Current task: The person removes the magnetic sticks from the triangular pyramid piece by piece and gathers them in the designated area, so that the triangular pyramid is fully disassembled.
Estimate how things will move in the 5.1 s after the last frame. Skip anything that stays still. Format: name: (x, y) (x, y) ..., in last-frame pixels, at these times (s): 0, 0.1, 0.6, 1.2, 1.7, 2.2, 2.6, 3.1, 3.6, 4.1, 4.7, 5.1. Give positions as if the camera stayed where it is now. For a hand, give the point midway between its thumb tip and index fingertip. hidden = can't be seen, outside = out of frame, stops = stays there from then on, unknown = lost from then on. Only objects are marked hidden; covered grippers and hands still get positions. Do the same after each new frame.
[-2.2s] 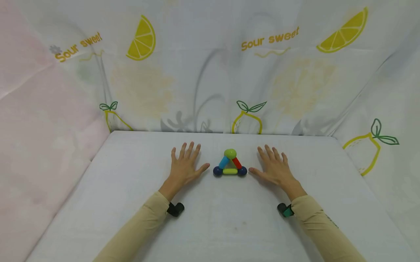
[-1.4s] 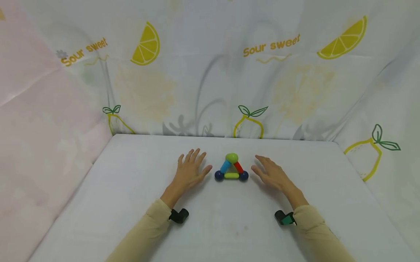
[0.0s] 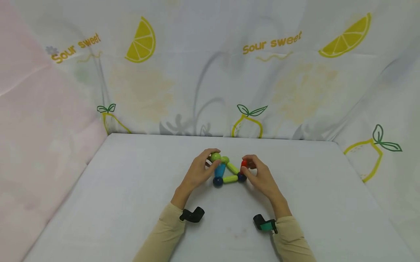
green magnetic ball: (216, 157) (212, 157) (207, 173) (207, 175) (207, 175) (208, 177) (206, 176) (205, 154) (207, 147) (207, 149) (200, 151) (200, 151)
green magnetic ball: (225, 160) (225, 160) (229, 166) (230, 167) (231, 167) (233, 168) stops
navy magnetic ball: (218, 182) (218, 182) (226, 189) (228, 190) (228, 190) (229, 191) (227, 189) (229, 190) stops
navy magnetic ball: (241, 177) (243, 176) (249, 180) (251, 181) (253, 182) (256, 183) (254, 184) (255, 182) (255, 182) hidden hidden hidden
blue magnetic stick: (217, 171) (216, 171) (216, 181) (218, 183) stops
blue magnetic stick: (222, 170) (222, 171) (228, 177) (228, 177) (230, 178) (232, 178) (233, 174) stops
lime magnetic stick: hidden (220, 159) (218, 170) (219, 172) (218, 172) (222, 171) stops
lime magnetic stick: (232, 168) (233, 168) (238, 173) (240, 173) (241, 174) (243, 175) (244, 176) (243, 175) (243, 175) hidden hidden hidden
lime magnetic stick: (230, 179) (231, 179) (238, 185) (239, 187) (239, 187) (244, 186) (248, 185) (248, 184) (245, 186) (243, 188) stops
red magnetic stick: (244, 164) (247, 165) (261, 176) (260, 180) (263, 180) (267, 185) stops
left hand: (216, 157) (213, 157) (206, 173) (207, 176) (207, 176) (208, 177) (205, 175) (203, 154) (206, 145) (205, 156) (222, 190) (219, 189)
right hand: (239, 165) (242, 165) (259, 177) (251, 170) (214, 172) (218, 173) (214, 188) (214, 191) (216, 190) (228, 191) stops

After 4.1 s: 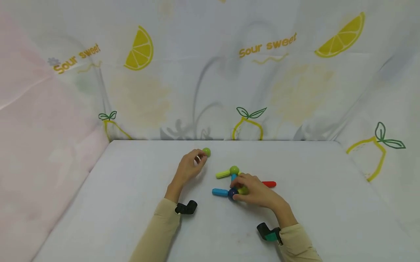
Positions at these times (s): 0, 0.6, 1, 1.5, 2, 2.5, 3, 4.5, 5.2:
navy magnetic ball: (233, 194) (233, 192) (232, 192) (235, 195) (236, 199) (236, 199) (237, 203) stops
blue magnetic stick: (220, 192) (220, 189) (219, 189) (191, 173) (185, 169) stops
blue magnetic stick: (234, 178) (234, 178) (234, 177) (236, 184) (236, 184) (236, 184) (236, 189) stops
lime magnetic stick: (223, 174) (223, 174) (224, 172) (225, 177) (225, 177) (227, 177) (226, 180) (185, 173) (186, 174)
red magnetic stick: (269, 184) (269, 184) (269, 184) (274, 187) stops
left hand: (205, 159) (223, 194) (220, 192) (194, 176) (191, 167) (225, 176) (227, 180) (186, 175) (186, 174)
right hand: (229, 194) (229, 193) (229, 193) (232, 196) (233, 184) (234, 175) (233, 176) (237, 181) (237, 181)

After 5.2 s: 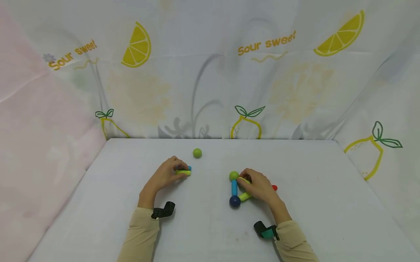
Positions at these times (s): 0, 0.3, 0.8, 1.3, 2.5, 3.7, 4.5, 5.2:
green magnetic ball: (234, 176) (234, 176) (233, 178) (231, 176) (221, 176) (210, 152) (201, 146) (214, 151)
blue magnetic stick: (234, 188) (234, 188) (234, 188) (233, 189) (227, 187) (225, 189) stops
left hand: (184, 173) (206, 169) (232, 179) (230, 178) (221, 178) (209, 153) (201, 147) (213, 153)
right hand: (236, 180) (235, 180) (235, 180) (235, 179) (222, 187) (224, 196) stops

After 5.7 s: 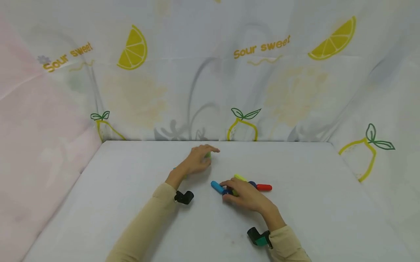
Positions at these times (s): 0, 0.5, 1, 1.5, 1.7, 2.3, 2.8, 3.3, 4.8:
navy magnetic ball: (227, 192) (227, 188) (227, 188) (227, 189) (228, 189) (224, 190) (222, 190) (216, 177) (210, 157)
navy magnetic ball: (252, 184) (252, 183) (253, 182) hidden hidden hidden hidden hidden (239, 188)
blue magnetic stick: (217, 187) (215, 190) (206, 190) (186, 182) (180, 181) stops
lime magnetic stick: (240, 178) (241, 177) (242, 176) (241, 174) (240, 174) (238, 174) (237, 175) (234, 176) (227, 184)
red magnetic stick: (264, 187) (264, 188) (264, 187) (266, 188) (269, 188) (267, 190) (265, 190) (261, 186) (246, 181)
left hand: (212, 158) (215, 190) (207, 191) (187, 183) (181, 183) (194, 183) (222, 192) (216, 178) (221, 167)
right hand: (218, 193) (218, 191) (218, 189) (222, 189) (227, 187) (227, 190) (224, 190) (224, 194) (231, 182)

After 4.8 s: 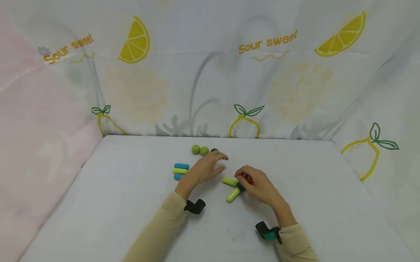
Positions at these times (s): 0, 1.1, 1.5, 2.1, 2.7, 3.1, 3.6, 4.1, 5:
lime magnetic stick: (230, 181) (227, 184) (227, 184) (214, 187) (188, 180) (181, 181) stops
lime magnetic stick: (233, 195) (235, 198) (241, 200) (247, 187) stops
red magnetic stick: (249, 179) (247, 173) (241, 171) (232, 173) (231, 176) (229, 180) (228, 182) (228, 184) (225, 187)
left hand: (223, 165) (225, 187) (224, 187) (212, 189) (185, 183) (177, 183) (193, 180) (227, 185) (224, 189)

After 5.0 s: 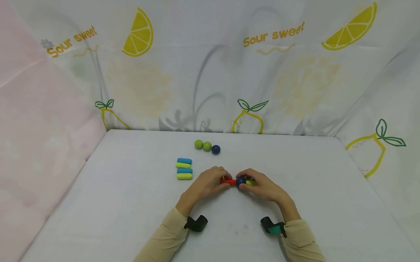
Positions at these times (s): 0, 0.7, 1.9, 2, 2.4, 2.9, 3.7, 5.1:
navy magnetic ball: (241, 183) (245, 181) (244, 183) (244, 183) (242, 184) (241, 184) (235, 186) (229, 149)
red magnetic stick: (228, 183) (220, 186) (181, 181) stops
left hand: (227, 184) (218, 188) (178, 183) (177, 183) (178, 182) (186, 177) (234, 188) (228, 150)
right hand: (234, 182) (238, 182) (243, 183) (243, 183) (244, 187) (243, 187) (237, 188) (238, 189)

